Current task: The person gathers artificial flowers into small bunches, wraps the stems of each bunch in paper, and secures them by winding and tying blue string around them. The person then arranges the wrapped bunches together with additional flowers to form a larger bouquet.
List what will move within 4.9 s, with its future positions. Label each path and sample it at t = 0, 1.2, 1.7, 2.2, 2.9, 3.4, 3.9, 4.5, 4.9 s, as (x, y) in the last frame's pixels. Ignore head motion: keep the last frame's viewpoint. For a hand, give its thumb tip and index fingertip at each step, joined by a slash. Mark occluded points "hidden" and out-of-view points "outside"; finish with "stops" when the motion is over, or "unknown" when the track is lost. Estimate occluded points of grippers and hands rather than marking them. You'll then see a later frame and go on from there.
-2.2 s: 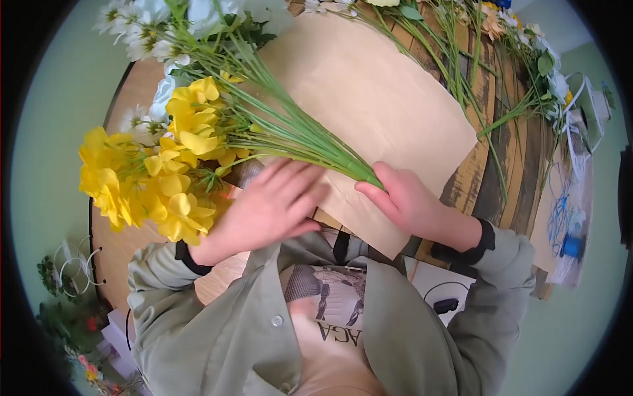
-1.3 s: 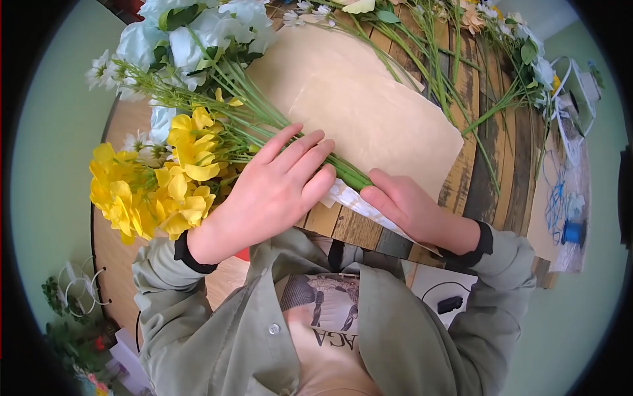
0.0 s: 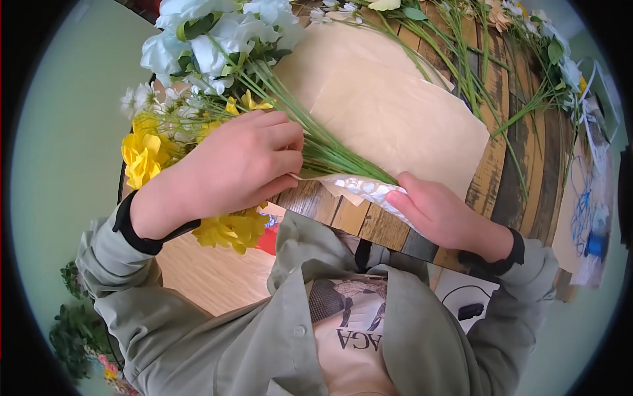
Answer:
bunch of yellow, white and pale blue artificial flowers: (226, 107) (243, 99) (260, 96) (252, 93) (243, 99) (245, 99) (241, 98) (229, 97) (212, 127)
white and beige Dior-print wrapping paper: (391, 147) (389, 138) (395, 122) (395, 126) (392, 135) (393, 128) (416, 121) (431, 155) (408, 161)
left hand: (285, 179)/(288, 165) (334, 167)/(355, 143) (328, 152)/(335, 144) (323, 157)/(335, 141) (333, 155)/(334, 151) (334, 167)/(339, 160) (323, 162)/(328, 153) (324, 169)/(336, 149) (303, 94)/(321, 55)
right hand: (391, 194)/(405, 197) (397, 188)/(411, 200) (434, 201)/(445, 178) (409, 191)/(407, 164) (434, 107)/(449, 92) (455, 91)/(469, 96) (518, 119)/(499, 122) (457, 145)/(431, 166) (400, 160)/(381, 193)

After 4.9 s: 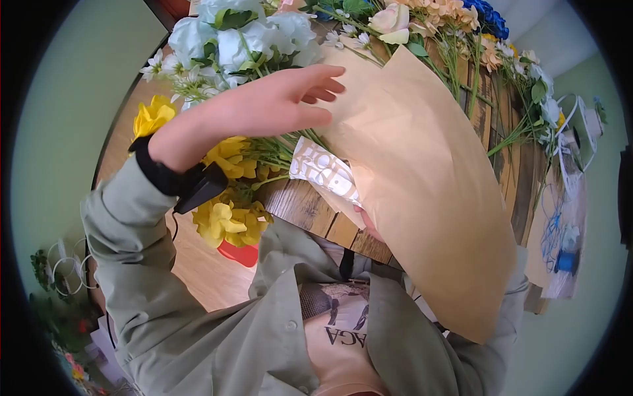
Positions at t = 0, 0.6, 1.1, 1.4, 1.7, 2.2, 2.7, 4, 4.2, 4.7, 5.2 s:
bunch of yellow, white and pale blue artificial flowers: (237, 129) (243, 127) (244, 86) (246, 115) (246, 84) (263, 96) (264, 103) (275, 115) (292, 112) (298, 110) (258, 108)
white and beige Dior-print wrapping paper: (415, 183) (421, 168) (350, 227) (335, 223) (349, 233) (355, 218) (386, 213) (404, 215) (410, 212) (426, 202) (409, 194)
left hand: (328, 114)/(346, 80) (327, 114)/(334, 106) (267, 135)/(278, 127) (281, 118)/(294, 109) (372, 195)/(372, 165) (367, 205)/(360, 171) (372, 198)/(389, 163) (367, 216)/(384, 205) (373, 212)/(385, 200) (380, 198)/(388, 189) (334, 181)/(379, 148)
right hand: (409, 182)/(390, 209) (390, 189)/(385, 223) (381, 187)/(359, 193) (375, 197)/(355, 195) (377, 207)/(362, 196) (409, 225)/(413, 204) (422, 189)/(402, 172) (397, 161)/(402, 165) (405, 155)/(406, 159) (484, 197)/(437, 194) (437, 227)/(425, 230)

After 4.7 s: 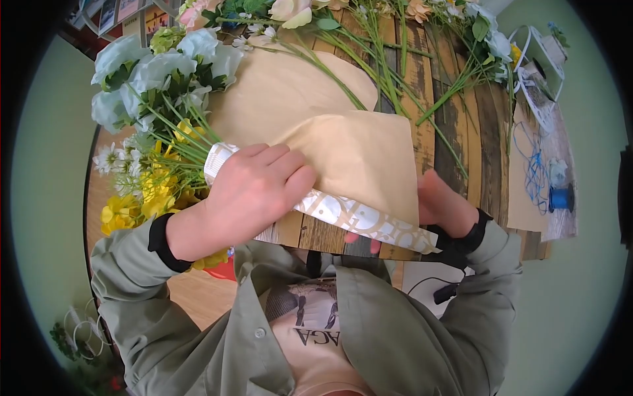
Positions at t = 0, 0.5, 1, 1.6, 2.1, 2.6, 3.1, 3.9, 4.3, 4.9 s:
bunch of yellow, white and pale blue artificial flowers: (183, 137) (152, 149) (162, 150) (173, 150) (174, 148) (180, 151) (182, 143) (213, 145) stops
white and beige Dior-print wrapping paper: (341, 183) (318, 180) (320, 176) (319, 230) (319, 223) (318, 212) (317, 204) (359, 189) (364, 186) (360, 181)
left hand: (293, 192)/(294, 181) (241, 188)/(266, 144) (241, 179)/(249, 157) (245, 208)/(245, 204) (255, 212)/(255, 208) (262, 209)/(264, 198) (261, 199)/(262, 191) (337, 235)/(363, 212) (348, 227)/(361, 208) (350, 237)/(367, 213)
right hand: (412, 159)/(357, 169) (356, 209)/(350, 214) (361, 197)/(355, 206) (268, 156)/(257, 157) (256, 149)/(273, 148) (270, 135)/(283, 133) (324, 132)/(330, 147) (359, 139)/(369, 144) (383, 160)/(393, 151) (374, 130)/(385, 130)

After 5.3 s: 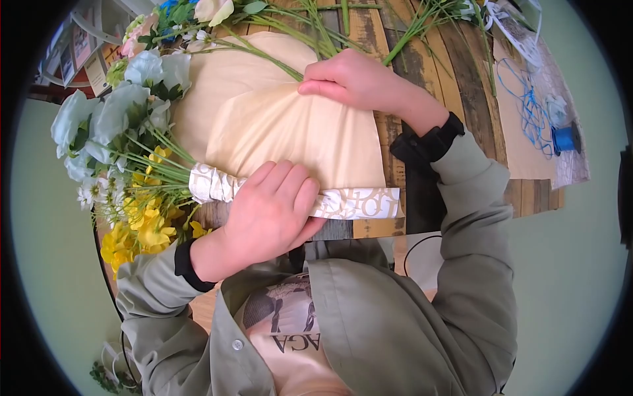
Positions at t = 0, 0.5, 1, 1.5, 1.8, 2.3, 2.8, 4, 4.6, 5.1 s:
bunch of yellow, white and pale blue artificial flowers: (153, 163) (128, 163) (128, 163) (128, 163) (128, 163) (134, 162) (129, 167) (124, 177) (118, 169) (115, 151)
white and beige Dior-print wrapping paper: (302, 158) (271, 171) (265, 167) (263, 160) (265, 161) (281, 193) (259, 204) (256, 196) (259, 175) (269, 141)
left hand: (312, 219)/(312, 191) (208, 152)/(215, 102) (199, 148)/(204, 129) (193, 147)/(190, 137) (211, 172)/(210, 133) (207, 195)/(207, 188) (188, 210)/(189, 202) (219, 174)/(213, 150) (238, 186)/(231, 136) (250, 154)/(245, 129)
right hand: (304, 92)/(316, 91) (294, 133)/(318, 122) (299, 118)/(314, 110) (305, 104)/(320, 99) (302, 119)/(317, 111) (287, 160)/(290, 148) (288, 197)/(291, 175) (302, 188)/(295, 175) (280, 182)/(290, 151) (329, 133)/(320, 122)

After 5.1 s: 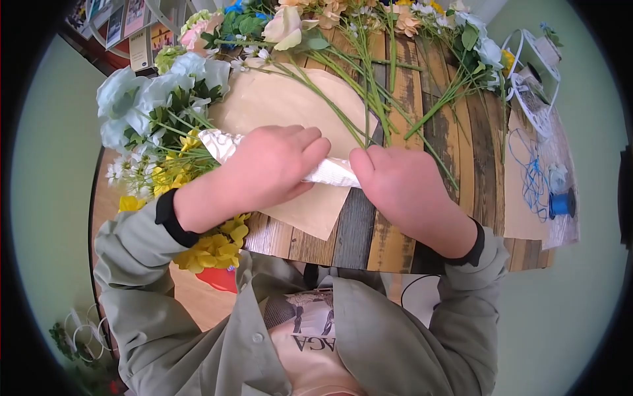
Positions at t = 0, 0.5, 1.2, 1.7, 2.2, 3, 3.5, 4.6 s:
bunch of yellow, white and pale blue artificial flowers: (178, 134) (173, 141) (192, 135) (201, 129) (191, 128) (191, 139) (192, 138) (185, 146)
white and beige Dior-print wrapping paper: (326, 172) (329, 220) (328, 204) (328, 203) (318, 193) (326, 206) (335, 206) (324, 210)
left hand: (303, 179)/(309, 157) (297, 205)/(298, 207) (333, 223)/(351, 201) (341, 215)/(348, 204) (340, 215)/(346, 203) (321, 200)/(324, 184) (323, 197)/(331, 189) (299, 224)/(304, 219)
right hand: (375, 178)/(373, 168) (327, 181)/(330, 191) (331, 171)/(335, 173) (330, 169)/(332, 168) (330, 162)/(334, 165) (330, 200)/(351, 183) (388, 210)/(390, 200) (339, 239)/(339, 228)

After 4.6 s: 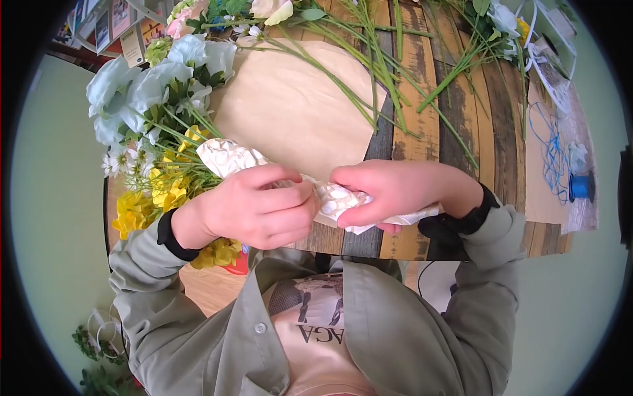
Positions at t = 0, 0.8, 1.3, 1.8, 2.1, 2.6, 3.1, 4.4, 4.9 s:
bunch of yellow, white and pale blue artificial flowers: (170, 144) (168, 141) (152, 145) (152, 141) (158, 132) (162, 131) (162, 129) (168, 132) (167, 130)
white and beige Dior-print wrapping paper: (326, 196) (328, 185) (285, 174) (287, 164) (288, 163) (319, 173) (308, 169) (318, 158) (322, 151)
left hand: (299, 213)/(304, 208) (312, 202)/(298, 170) (303, 194)/(296, 167) (229, 170)/(222, 130) (234, 193)/(240, 127) (317, 194)/(318, 158) (306, 190)/(320, 157) (345, 193)/(351, 169) (348, 194)/(366, 162)
right hand: (343, 228)/(345, 214) (427, 200)/(423, 183) (325, 201)/(340, 181) (329, 186)/(351, 173) (334, 186)/(354, 172) (339, 193)/(347, 166) (357, 192)/(336, 168) (344, 128)/(346, 130) (354, 121)/(355, 122)

